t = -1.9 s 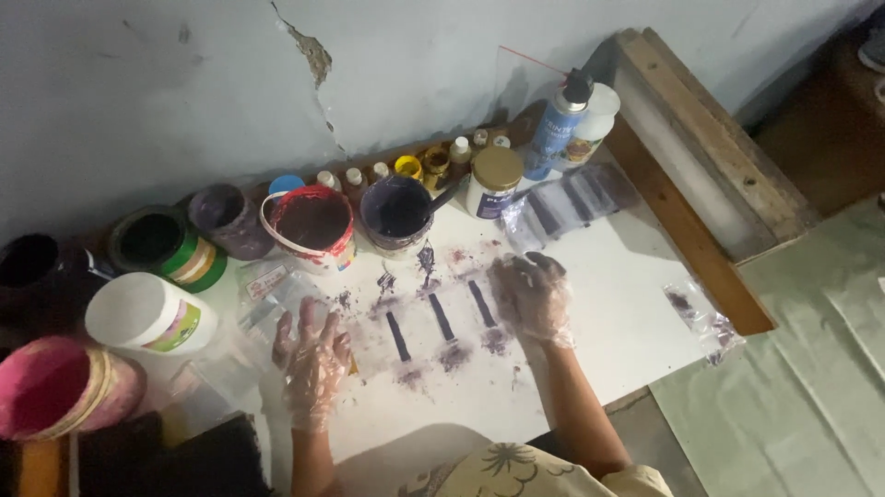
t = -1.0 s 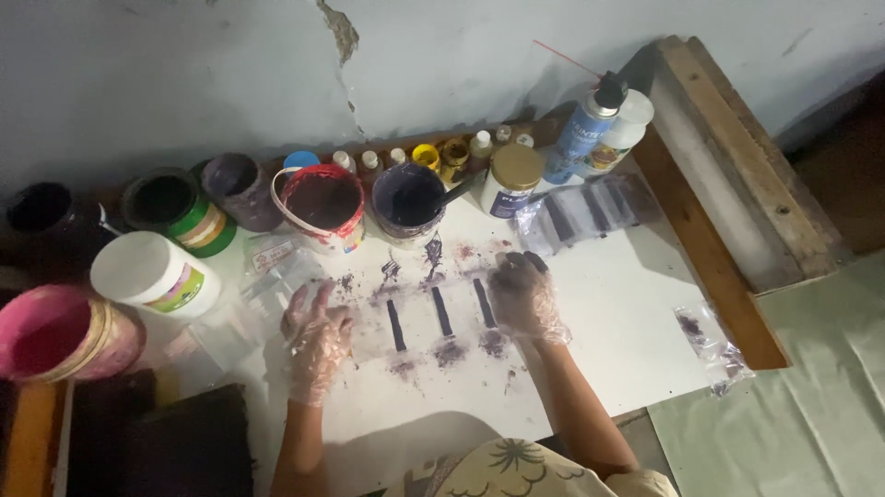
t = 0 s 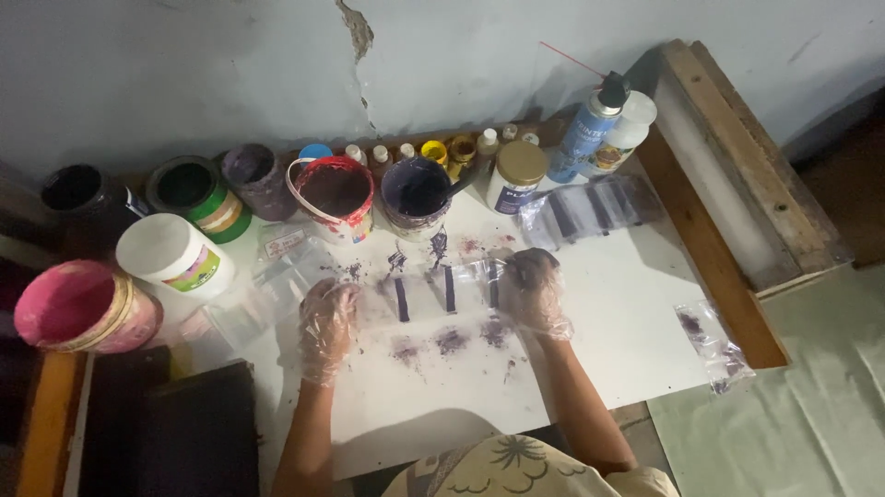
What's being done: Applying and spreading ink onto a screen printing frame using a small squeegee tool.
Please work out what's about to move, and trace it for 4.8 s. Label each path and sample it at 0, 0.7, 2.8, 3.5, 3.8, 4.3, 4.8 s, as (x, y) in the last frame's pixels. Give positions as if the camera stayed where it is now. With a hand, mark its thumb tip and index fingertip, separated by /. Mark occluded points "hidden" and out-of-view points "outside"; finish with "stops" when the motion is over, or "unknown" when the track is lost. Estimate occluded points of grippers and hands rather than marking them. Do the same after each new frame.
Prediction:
clear plastic strip with three dark ink stripes: (445, 290) (534, 257) (577, 208) stops
left hand: (354, 292)/(353, 286) (453, 267)/(452, 257) (511, 270)/(491, 268) (512, 342)/(502, 334) (506, 345)/(494, 340) stops
right hand: (506, 265)/(508, 262) (605, 236)/(609, 240) (632, 247)/(630, 248) (606, 282)/(606, 288) (603, 279)/(602, 287) (609, 280)/(608, 284) (608, 280)/(610, 283)

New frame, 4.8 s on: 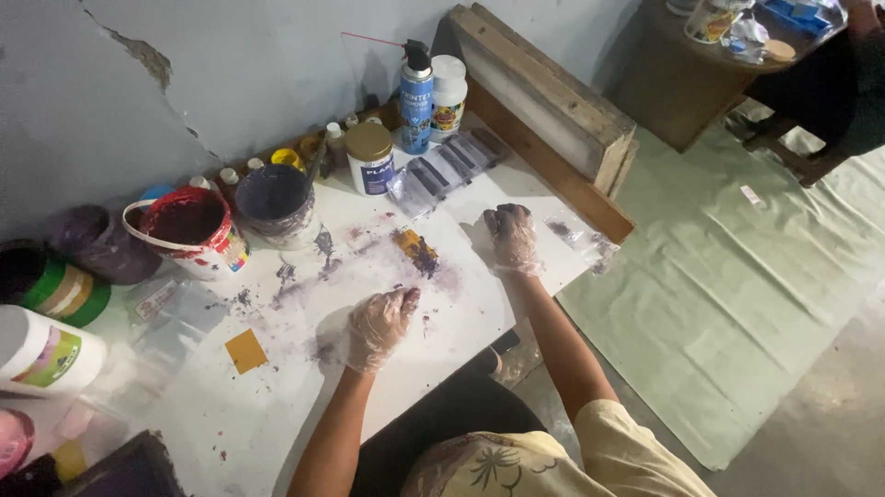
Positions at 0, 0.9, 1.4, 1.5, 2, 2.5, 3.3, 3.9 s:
left hand: (416, 295)/(405, 299) (412, 292)/(401, 303) (413, 294)/(402, 302) (412, 292)/(403, 297) (406, 288)/(404, 283) (390, 273)/(390, 270) (199, 301)/(195, 303) (211, 306)/(203, 306)
right hand: (483, 214)/(489, 219) (486, 212)/(494, 220) (485, 212)/(491, 225) (484, 213)/(489, 220) (482, 211)/(488, 217) (450, 210)/(454, 217) (316, 253)/(319, 251) (342, 224)/(347, 222)

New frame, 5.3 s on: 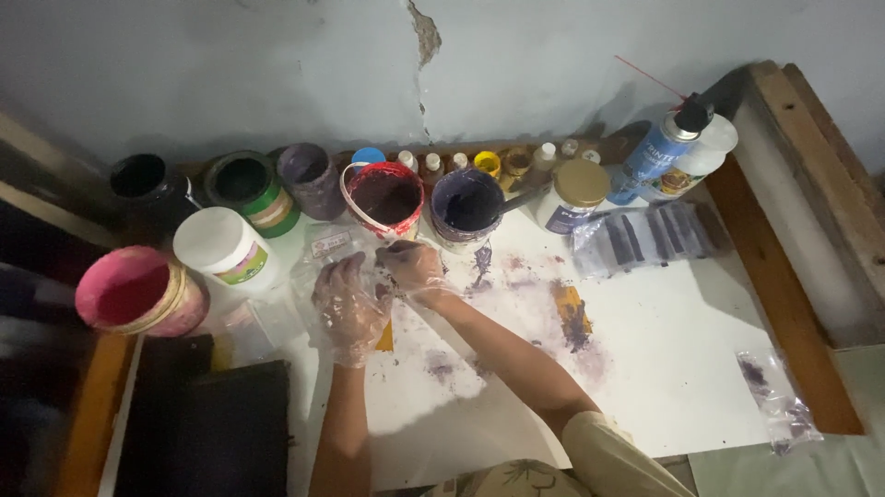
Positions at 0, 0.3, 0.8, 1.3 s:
blank clear plastic strip: (321, 287) (346, 281) (458, 306) (487, 323)
left hand: (382, 290)/(360, 257) (363, 274)/(346, 258) (397, 292)/(401, 282) (418, 329)/(424, 322)
right hand: (377, 252)/(380, 253) (398, 264)/(402, 263) (519, 288)/(523, 286) (572, 306)/(570, 326)

